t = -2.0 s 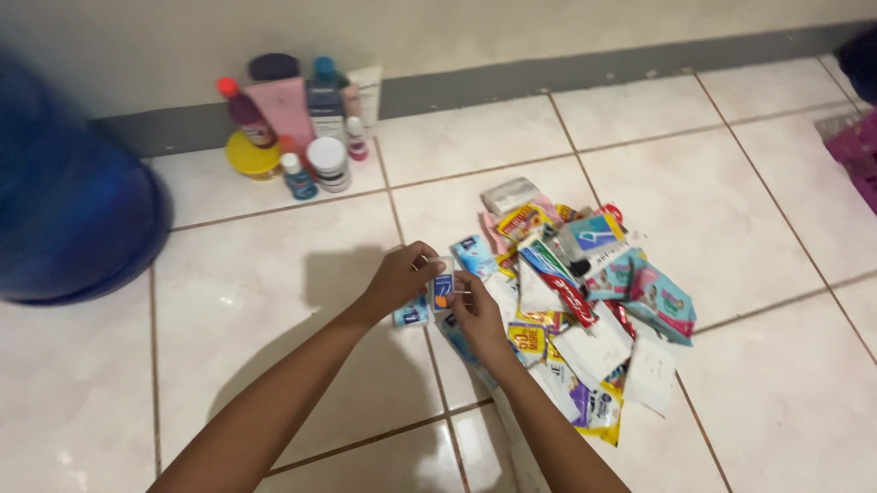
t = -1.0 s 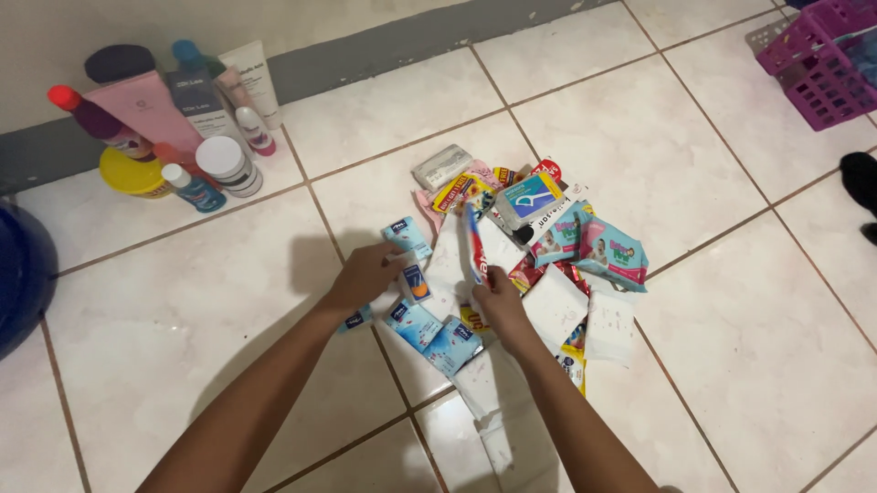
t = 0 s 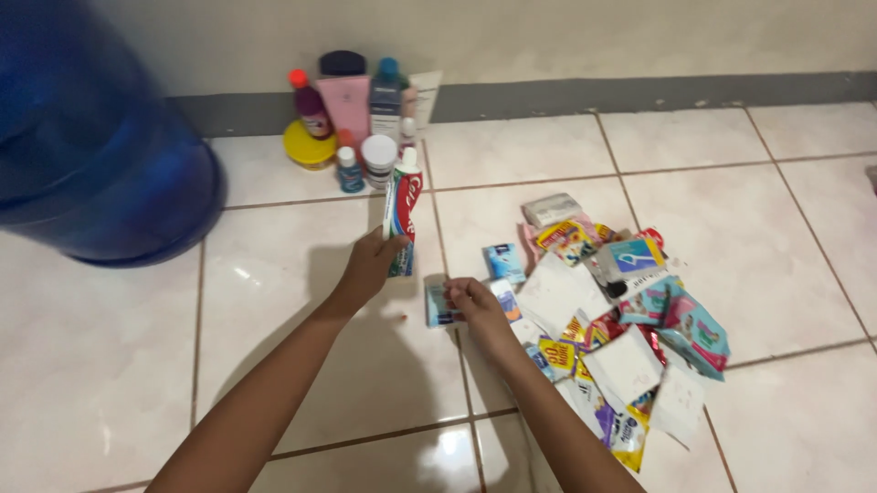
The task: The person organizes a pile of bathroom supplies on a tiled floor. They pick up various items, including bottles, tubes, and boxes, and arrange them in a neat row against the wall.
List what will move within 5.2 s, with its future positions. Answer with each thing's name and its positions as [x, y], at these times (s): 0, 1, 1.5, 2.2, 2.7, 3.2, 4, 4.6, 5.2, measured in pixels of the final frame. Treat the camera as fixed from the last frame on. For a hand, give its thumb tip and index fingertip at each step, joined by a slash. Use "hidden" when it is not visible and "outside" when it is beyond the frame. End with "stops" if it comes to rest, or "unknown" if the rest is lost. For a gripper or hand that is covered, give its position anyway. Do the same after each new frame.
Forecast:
small white, blue and orange box: [504, 300] [504, 300] [504, 300] [502, 298] [487, 273] [454, 231] hidden hidden [409, 158]
Colgate toothpaste tube: [403, 216] [282, 168] [285, 176] stops
blue pocket tissue pack: [492, 339] [492, 339] [492, 339] [492, 339] [492, 339] [480, 349] [478, 330] [480, 328] [483, 317]
blue pocket tissue pack: [529, 370] [529, 370] [529, 370] [529, 370] [529, 370] [529, 370] [529, 370] [529, 370] [533, 333]
left hand: [403, 237]/[404, 237] [283, 191]/[268, 178] [272, 196]/[269, 187] [355, 198]/[352, 164] [486, 267]/[487, 240] [454, 225]/[458, 210] [414, 140]/[416, 135] [436, 159]/[442, 146] [533, 394]/[565, 372]
right hand: [456, 291]/[444, 287] [430, 319]/[416, 296] [425, 317]/[412, 292] [495, 309]/[514, 290] [469, 284]/[490, 262] [469, 325]/[483, 293] [482, 316]/[478, 309] [483, 312]/[481, 304] [559, 482]/[564, 386]

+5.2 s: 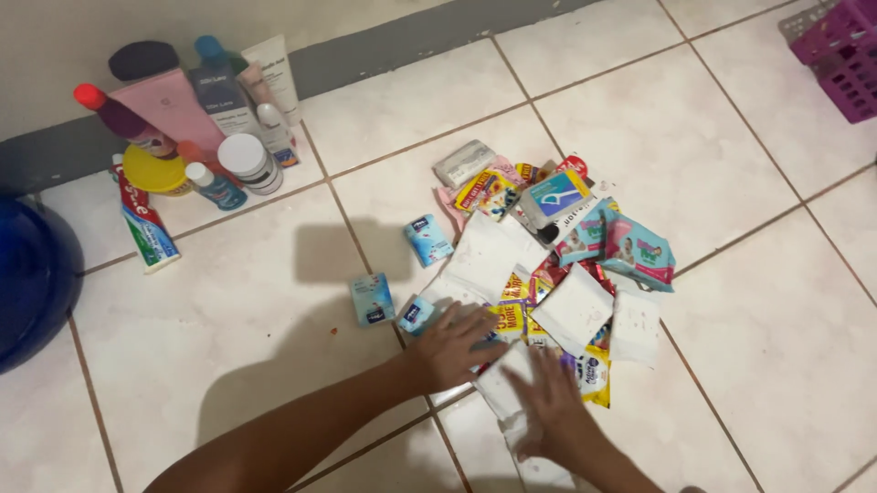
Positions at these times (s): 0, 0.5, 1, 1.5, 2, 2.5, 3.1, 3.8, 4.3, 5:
floss pick box: [554, 197] [554, 197] [548, 198] [518, 216] [369, 231] [185, 218] [182, 201] [183, 207] [173, 202] [173, 206]
blue pocket tissue pack: [371, 299] [371, 299] [371, 299] [371, 299] [371, 299] [353, 292] stops
blue pocket tissue pack: [468, 309] [460, 275] [443, 269] stops
left hand: [477, 375]/[503, 345] [458, 318]/[472, 269] [427, 290]/[435, 242] [397, 285]/[398, 231] [347, 252]/[345, 239] [178, 231]/[161, 233] [165, 214]/[148, 205] [183, 230]/[143, 207] [186, 228]/[149, 211] [187, 170]/[144, 133]
right hand: [519, 454]/[505, 360] [480, 346]/[485, 297] [527, 242]/[530, 192] [531, 250]/[544, 204] [373, 280]/[393, 212] [352, 336]/[334, 309] stops

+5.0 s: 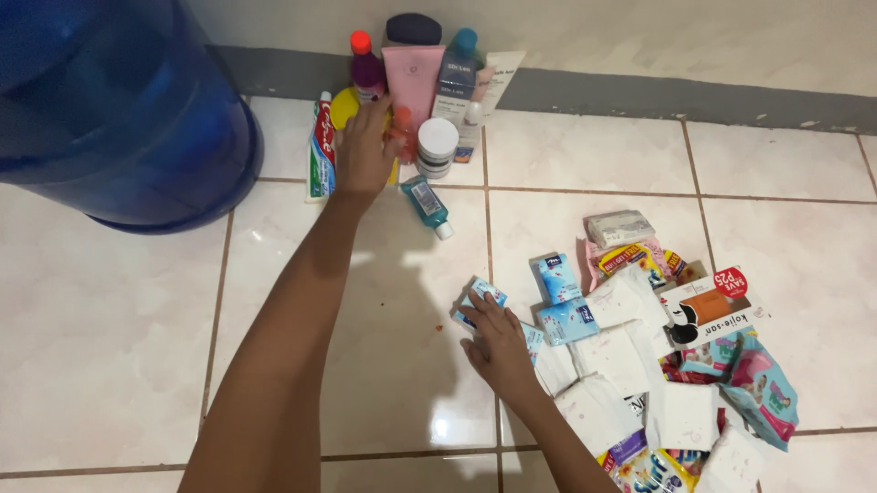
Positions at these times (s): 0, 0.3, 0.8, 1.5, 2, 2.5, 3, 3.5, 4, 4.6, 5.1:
floss pick box: [371, 167] [372, 169] [375, 172] [375, 172] [375, 172] [366, 168] [368, 159] [350, 156] stops
small teal mouthwash bottle: [426, 205] [426, 205] [427, 196] [415, 168] [412, 165] [412, 165] [412, 165] [407, 155] stops
Kojie-san soap box: [707, 305] [707, 305] [707, 305] [707, 305] [707, 305] [707, 305] [707, 305] [707, 305] [707, 305] [707, 305] [664, 299]
left hand: [403, 142]/[391, 100] [408, 129]/[407, 106] [438, 237]/[453, 231] [408, 157]/[425, 140] [384, 197]/[377, 136] [353, 190]/[353, 157] [375, 184]/[362, 146] [400, 164]/[394, 148] [404, 177]/[392, 152] [596, 417]/[621, 409] [673, 483]/[699, 492]
right hand: [466, 345]/[463, 312] [468, 345]/[463, 312] [469, 348]/[465, 313] [469, 350]/[462, 313] [468, 348]/[462, 312] [469, 348]/[463, 312] [469, 347]/[464, 311] [469, 348]/[463, 312] [480, 333]/[469, 305] [815, 311]/[783, 275] [714, 287]/[723, 272]

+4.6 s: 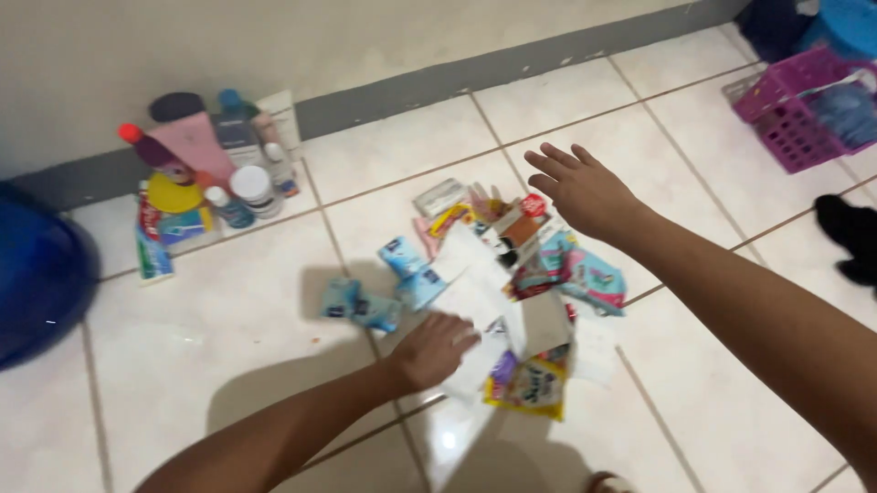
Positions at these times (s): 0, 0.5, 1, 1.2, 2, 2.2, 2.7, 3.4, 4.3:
Kojie-san soap box: [522, 229] [515, 235] [515, 236] [519, 252] [497, 178] [467, 211] [450, 241] [363, 125] [348, 118]
left hand: [460, 353]/[474, 338] [548, 378]/[570, 376] [509, 286]/[532, 274] [513, 201]/[523, 189] [488, 164]/[493, 179] [452, 191]/[457, 197] [448, 230]/[442, 213] [354, 125]/[351, 107] [328, 117]/[330, 97]
right hand: [566, 199]/[536, 181] [535, 209]/[544, 194] [551, 185]/[544, 189] [535, 218]/[530, 215] [527, 192]/[505, 196] [514, 206]/[500, 216] [490, 245]/[485, 223] [453, 201]/[437, 185] [451, 194]/[435, 184]

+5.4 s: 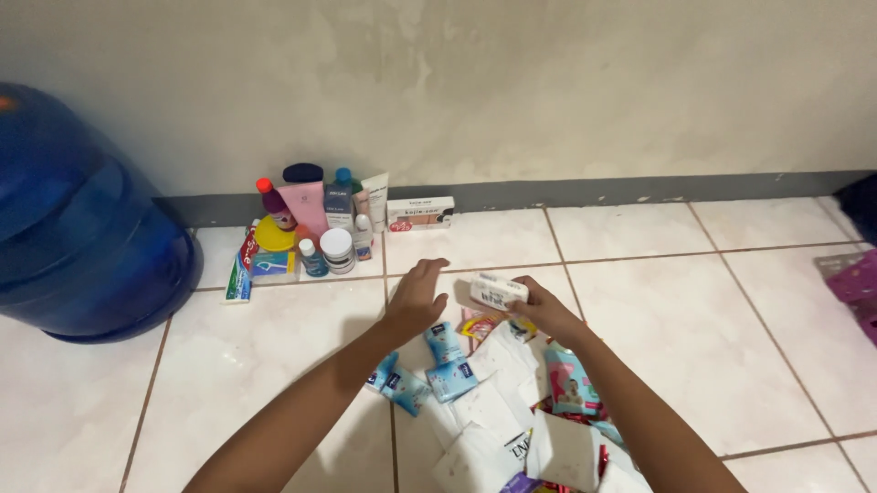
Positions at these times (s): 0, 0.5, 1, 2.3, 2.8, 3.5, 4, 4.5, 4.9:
white and pink soap box: [499, 292] [488, 296] [490, 334] [406, 231] stops
teal baby wipes pack: [610, 435] [610, 435] [610, 435] [610, 435] [610, 435] [610, 435] [626, 433] [579, 359] [526, 338]
yellow detergent sachet: [478, 327] [478, 327] hidden [478, 306] [478, 299] [521, 310] [546, 352] [536, 406] [536, 406]
left hand: [441, 298]/[445, 266] [480, 290]/[476, 272] [491, 337]/[488, 327] [392, 227]/[396, 217] [402, 248]/[405, 240] [489, 343]/[500, 317] [486, 352]/[506, 334] [511, 368]/[515, 327] [528, 341]/[517, 318]
right hand: [509, 306]/[506, 290] [508, 293]/[497, 299] [510, 304]/[498, 311] [492, 334]/[491, 311] [495, 334]/[492, 312] [615, 366]/[604, 354] [617, 446]/[608, 381] [589, 384]/[589, 340] [530, 358]/[535, 302]

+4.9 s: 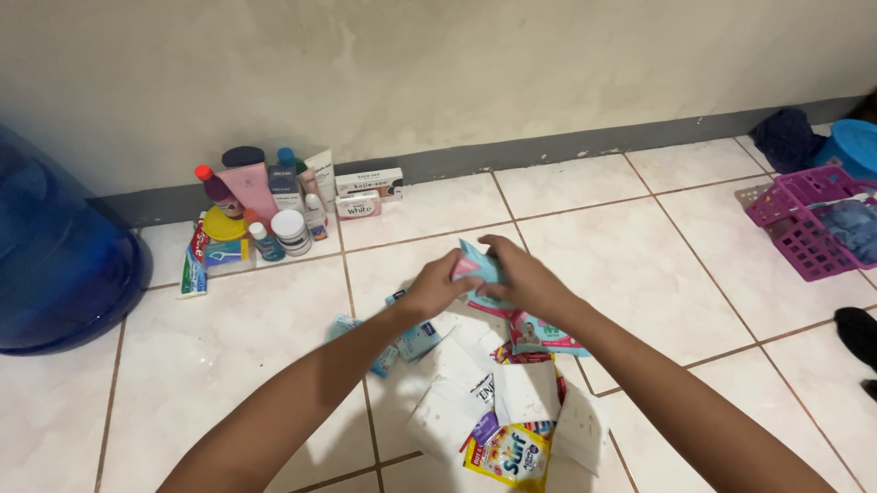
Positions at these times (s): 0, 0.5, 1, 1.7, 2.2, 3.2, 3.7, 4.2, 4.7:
teal baby wipes pack: [480, 278] [465, 252] [472, 255] [465, 265] [473, 252] [447, 167] [449, 161] [442, 169] [442, 169]
yellow detergent sachet: [450, 283] [450, 283] [450, 283] hidden hidden [461, 255] [459, 265] [490, 285] [490, 285]
left hand: [481, 280]/[471, 262] [444, 245]/[445, 238] [437, 241]/[429, 246] [443, 244]/[429, 247] [458, 265]/[460, 233] [436, 170]/[437, 161] [434, 170]/[440, 151] [490, 252]/[500, 220] [489, 274]/[508, 244]
right hand: [482, 293]/[482, 241] [498, 272]/[492, 269] [518, 260]/[515, 266] [488, 270]/[486, 254] [481, 265]/[485, 247] [483, 276]/[482, 265] [484, 276]/[483, 264] [517, 265]/[514, 257] [570, 337]/[562, 298]

